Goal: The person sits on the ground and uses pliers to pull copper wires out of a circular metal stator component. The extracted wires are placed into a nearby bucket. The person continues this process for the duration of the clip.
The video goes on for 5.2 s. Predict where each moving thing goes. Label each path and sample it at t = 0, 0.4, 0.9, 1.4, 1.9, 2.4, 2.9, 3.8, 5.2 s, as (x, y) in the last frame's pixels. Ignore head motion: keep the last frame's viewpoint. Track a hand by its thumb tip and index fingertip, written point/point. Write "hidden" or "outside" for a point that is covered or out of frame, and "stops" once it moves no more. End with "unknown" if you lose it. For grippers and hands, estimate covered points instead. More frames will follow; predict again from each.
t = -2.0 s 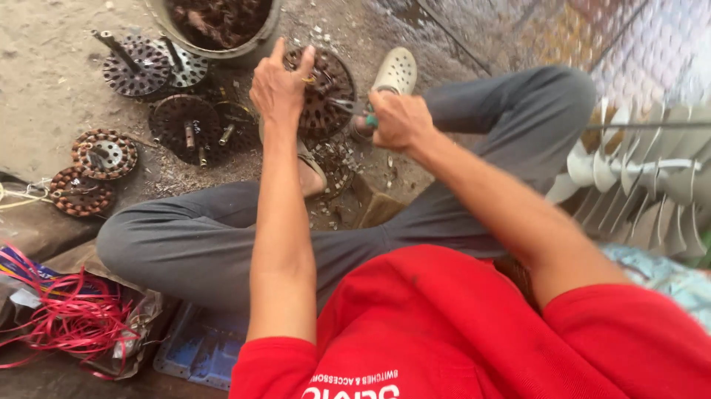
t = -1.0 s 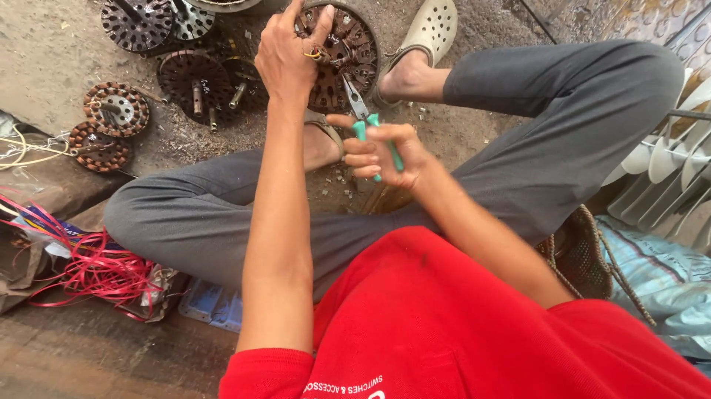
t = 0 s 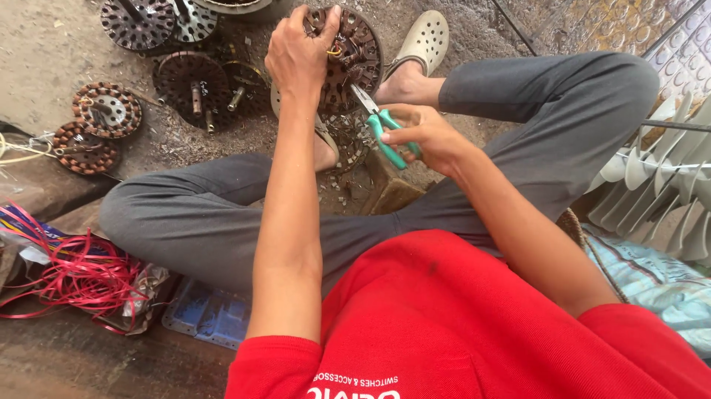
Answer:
teal-handled long-nose pliers: (379, 119) (380, 116) (395, 130) (402, 136) (398, 155) (401, 147) (395, 136) (386, 95) (384, 89)
round slotted metal stator with copper windings: (340, 58) (341, 58) (337, 58) (354, 62) (354, 62) (354, 62) (354, 62) (326, 66) (329, 70)
small clump of copper wire: hidden hidden hidden (359, 116) (354, 102) (267, 77) (292, 25) hidden hidden
left hand: (339, 14)/(302, 9) (338, 11)/(301, 7) (322, 10)/(296, 3) (363, 130)/(343, 100) (350, 101)/(343, 91) (265, 75)/(257, 61) (296, 27)/(296, 13) (289, 35)/(285, 26) (288, 36)/(295, 44)
right hand: (382, 139)/(374, 116) (388, 136)/(385, 122) (396, 151)/(389, 145) (406, 155)/(399, 151) (415, 179)/(388, 168) (415, 176)/(390, 154) (402, 163)/(386, 148) (409, 109)/(390, 97) (406, 98)/(383, 75)

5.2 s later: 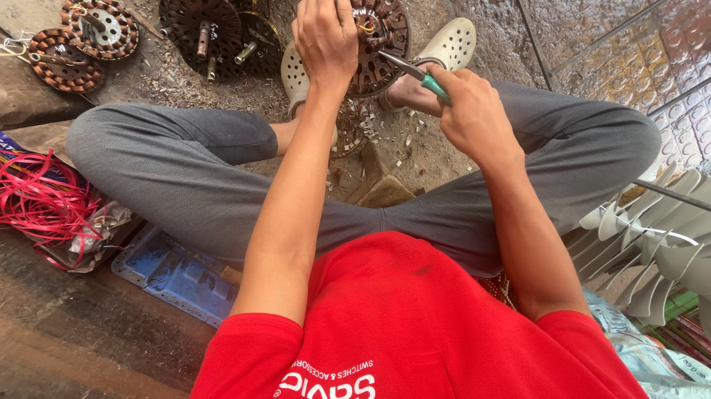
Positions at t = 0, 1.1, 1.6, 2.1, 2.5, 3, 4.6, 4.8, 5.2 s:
teal-handled long-nose pliers: (425, 79) (414, 88) (432, 68) (408, 96) (435, 68) (419, 100) (417, 141) (422, 134) (549, 102)
right hand: (444, 94)/(428, 65) (403, 101)/(400, 109) (432, 78)/(443, 65) (399, 121)/(406, 107) (439, 88)/(450, 61) (426, 103)/(414, 110) (439, 164)/(422, 145) (432, 155)/(420, 149) (504, 154)/(516, 112)

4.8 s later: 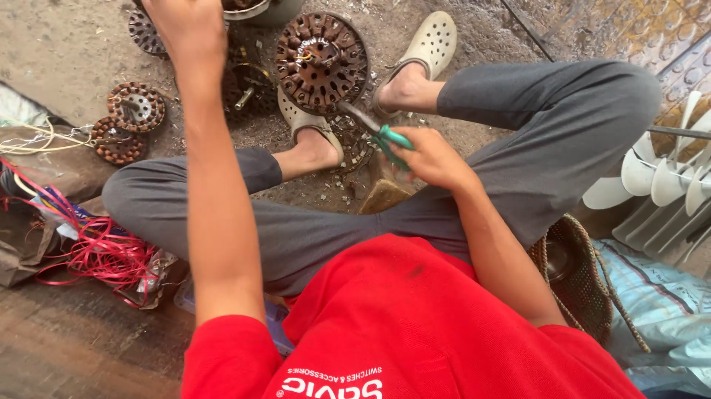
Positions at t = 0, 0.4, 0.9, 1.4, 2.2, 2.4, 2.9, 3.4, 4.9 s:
teal-handled long-nose pliers: (381, 133) (448, 74) (423, 78) (381, 140) (425, 110) (414, 115) (385, 69) (347, 57) (341, 86)
round slotted metal stator with copper windings: (321, 62) (321, 62) (321, 62) (321, 62) (330, 49) (333, 56) (327, 58) (329, 54) (331, 60)
left hand: outside (256, 113)/(257, 104) (239, 115)/(242, 105) (272, 94)/(261, 76) (325, 46)/(312, 34) (324, 53)/(311, 34) (274, 64)/(264, 46) (266, 66)/(267, 57) (275, 65)/(276, 61)
right hand: (395, 150)/(385, 147) (425, 136)/(421, 93) (409, 94)/(419, 81) (385, 166)/(388, 148) (415, 144)/(404, 126) (418, 154)/(395, 132) (408, 84)/(404, 67) (366, 60)/(368, 50) (343, 100)/(343, 85)

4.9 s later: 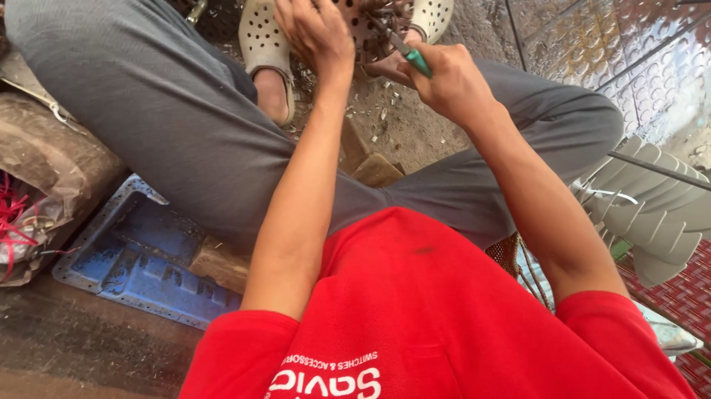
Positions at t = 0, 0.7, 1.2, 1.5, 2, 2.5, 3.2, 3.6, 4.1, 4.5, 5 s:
teal-handled long-nose pliers: (408, 53) (405, 75) (393, 86) (445, 97) (449, 94) (440, 95) (435, 91) (431, 89) (418, 82) (407, 66) (427, 38)
round slotted metal stator with copper windings: (364, 17) (364, 21) (367, 17) (365, 18) (375, 14) (375, 20) (369, 30) (370, 28) (372, 31) (370, 29) (363, 33)
left hand: outside outside outside outside (400, 36)/(382, 38) (323, 16)/(326, 31) (381, 56)/(365, 53) (387, 41)/(364, 48) (368, 47)/(358, 53) (369, 48)/(363, 51) (327, 3)/(318, 21)
right hand: (405, 68)/(408, 53) (402, 94)/(401, 93) (397, 105)/(389, 99) (434, 114)/(419, 100) (441, 106)/(428, 91) (435, 107)/(423, 96) (432, 104)/(423, 100) (428, 105)/(418, 96) (424, 100)/(428, 97) (396, 83)/(406, 82) (432, 55)/(445, 23)

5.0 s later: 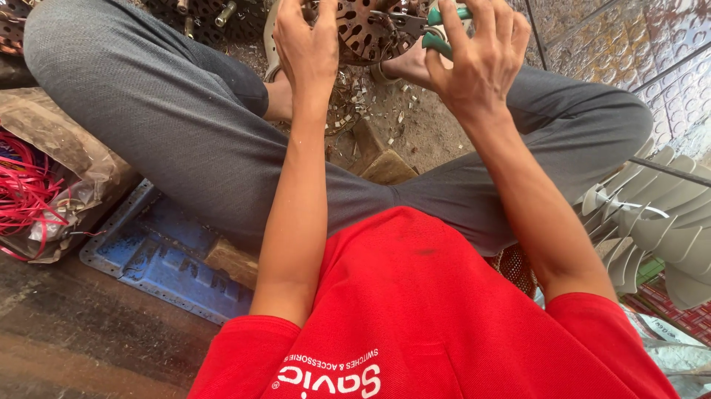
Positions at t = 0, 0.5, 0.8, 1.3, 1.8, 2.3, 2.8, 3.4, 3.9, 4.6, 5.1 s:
teal-handled long-nose pliers: (429, 24) (419, 32) (412, 53) (408, 55) (418, 42) (407, 57) (394, 65) (423, 43) (407, 66) (422, 38) (420, 32)
round slotted metal stator with copper windings: (364, 20) (368, 21) (370, 22) (372, 24) (370, 19) (370, 18) (371, 5) (373, 12) stops
left hand: outside/(318, 7) outside (326, 7)/outside outside outside outside outside outside outside outside outside
right hand: (434, 42)/(447, 8) (416, 58)/(440, 46) (412, 68)/(407, 77) (404, 86)/(419, 57) (424, 57)/(436, 28) (414, 54)/(397, 75) (384, 98)/(403, 86) (427, 59)/(436, 29) (424, 52)/(398, 76) (455, 73)/(446, 22) (423, 46)/(429, 29)

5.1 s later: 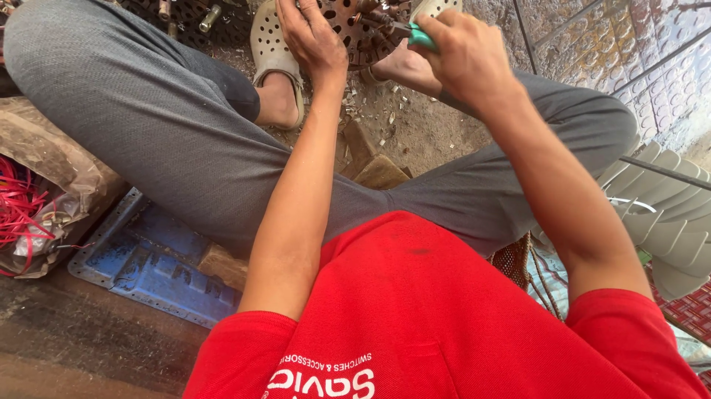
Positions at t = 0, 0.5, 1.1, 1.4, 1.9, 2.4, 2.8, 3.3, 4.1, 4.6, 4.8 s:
teal-handled long-nose pliers: (411, 33) (406, 47) (413, 24) (416, 28) (408, 43) (399, 58) (419, 22) (386, 54) (416, 105) (404, 108) (414, 117)
copper wire scrap with yellow lead: hidden hidden hidden hidden hidden hidden hidden hidden (400, 48) (367, 65) (370, 69)
left hand: outside outside outside outside outside outside outside outside (393, 50)/(387, 27) (352, 55)/(354, 46) (350, 55)/(353, 45)
right hand: (414, 48)/(420, 30) (407, 68)/(413, 80) (438, 37)/outside (430, 43)/(446, 15) (417, 59)/(422, 67) (397, 94)/(399, 82) (430, 30)/outside (389, 53)/(383, 70) (417, 122)/(399, 121) (431, 135)/(416, 101) (439, 143)/(430, 104)

